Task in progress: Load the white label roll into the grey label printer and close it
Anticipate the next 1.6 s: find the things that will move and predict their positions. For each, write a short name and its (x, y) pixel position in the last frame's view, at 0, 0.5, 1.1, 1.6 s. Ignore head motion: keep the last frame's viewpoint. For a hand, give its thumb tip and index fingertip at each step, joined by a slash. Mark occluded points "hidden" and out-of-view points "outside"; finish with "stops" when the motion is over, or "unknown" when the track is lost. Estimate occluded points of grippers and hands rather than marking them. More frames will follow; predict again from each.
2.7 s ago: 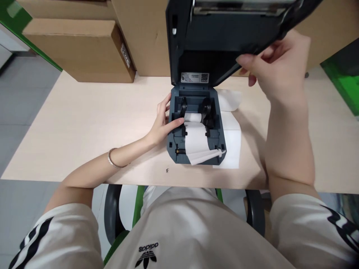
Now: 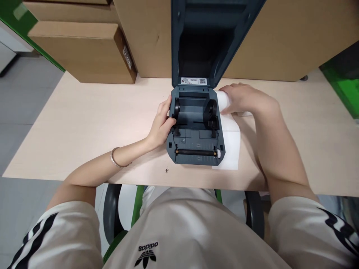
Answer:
large white label roll: (226, 101) (269, 90) (194, 109) (192, 112)
right hand: (218, 112)/(217, 99) (250, 114)/(246, 87) (194, 123)/(185, 105) (191, 165)/(179, 138)

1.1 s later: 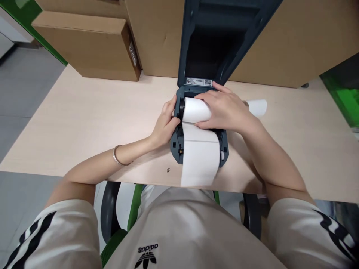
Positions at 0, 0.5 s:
right hand: (197, 124)/(189, 105) (194, 166)/(182, 138)

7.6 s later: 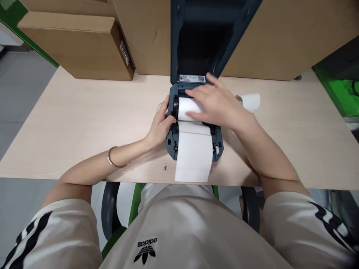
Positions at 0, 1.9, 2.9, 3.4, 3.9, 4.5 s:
large white label roll: (192, 109) (224, 95) stops
small, nearly used-up paper roll: (249, 103) (249, 103) (217, 89) hidden hidden (189, 115)
right hand: (188, 110)/(182, 89) (248, 87)/(262, 88) (209, 96)/(223, 88) unknown

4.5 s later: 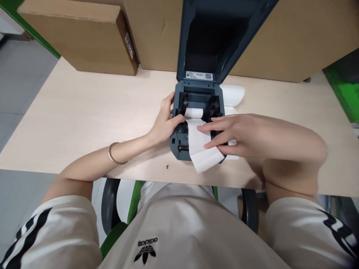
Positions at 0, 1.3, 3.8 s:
grey label printer's hinged lid: (217, 33) (217, 33) (203, 116)
left hand: (180, 120)/(177, 91) (181, 119)/(179, 90) (180, 97)/(181, 82)
right hand: (215, 144)/(205, 152) (201, 171)/(191, 153) (204, 125)/(194, 79)

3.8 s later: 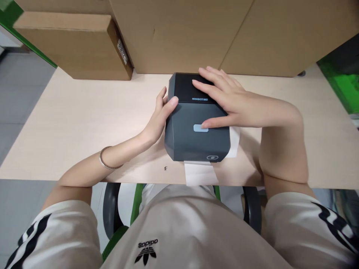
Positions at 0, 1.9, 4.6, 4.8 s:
grey label printer's hinged lid: (197, 116) (207, 28) (209, 12) (209, 12)
left hand: (173, 100)/(174, 84) (182, 117)/(175, 93) (172, 119)/(177, 98) (172, 118)/(175, 96)
right hand: (199, 125)/(186, 81) (225, 52)/(214, 69) (223, 101)/(219, 88) (223, 106)/(220, 95)

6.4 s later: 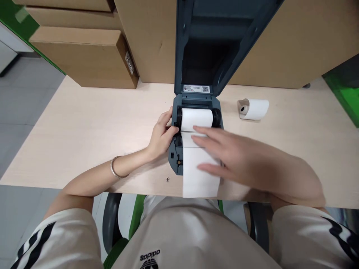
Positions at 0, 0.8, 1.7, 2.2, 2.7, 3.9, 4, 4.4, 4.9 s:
grey label printer's hinged lid: (217, 39) (217, 39) (217, 39) (232, 32) (206, 130) (200, 131) (200, 131) (201, 131) (234, 49)
left hand: (174, 129)/(178, 106) (175, 126)/(176, 106) (176, 120)/(175, 105) (162, 110)/(177, 105) unknown
right hand: (197, 161)/(188, 137) (198, 179)/(180, 153) (258, 61)/(268, 24) (272, 41)/(227, 52) (224, 139)/(232, 122) (222, 144)/(230, 136) (223, 143)/(229, 136) (226, 141)/(232, 138) (228, 93)/(237, 100)

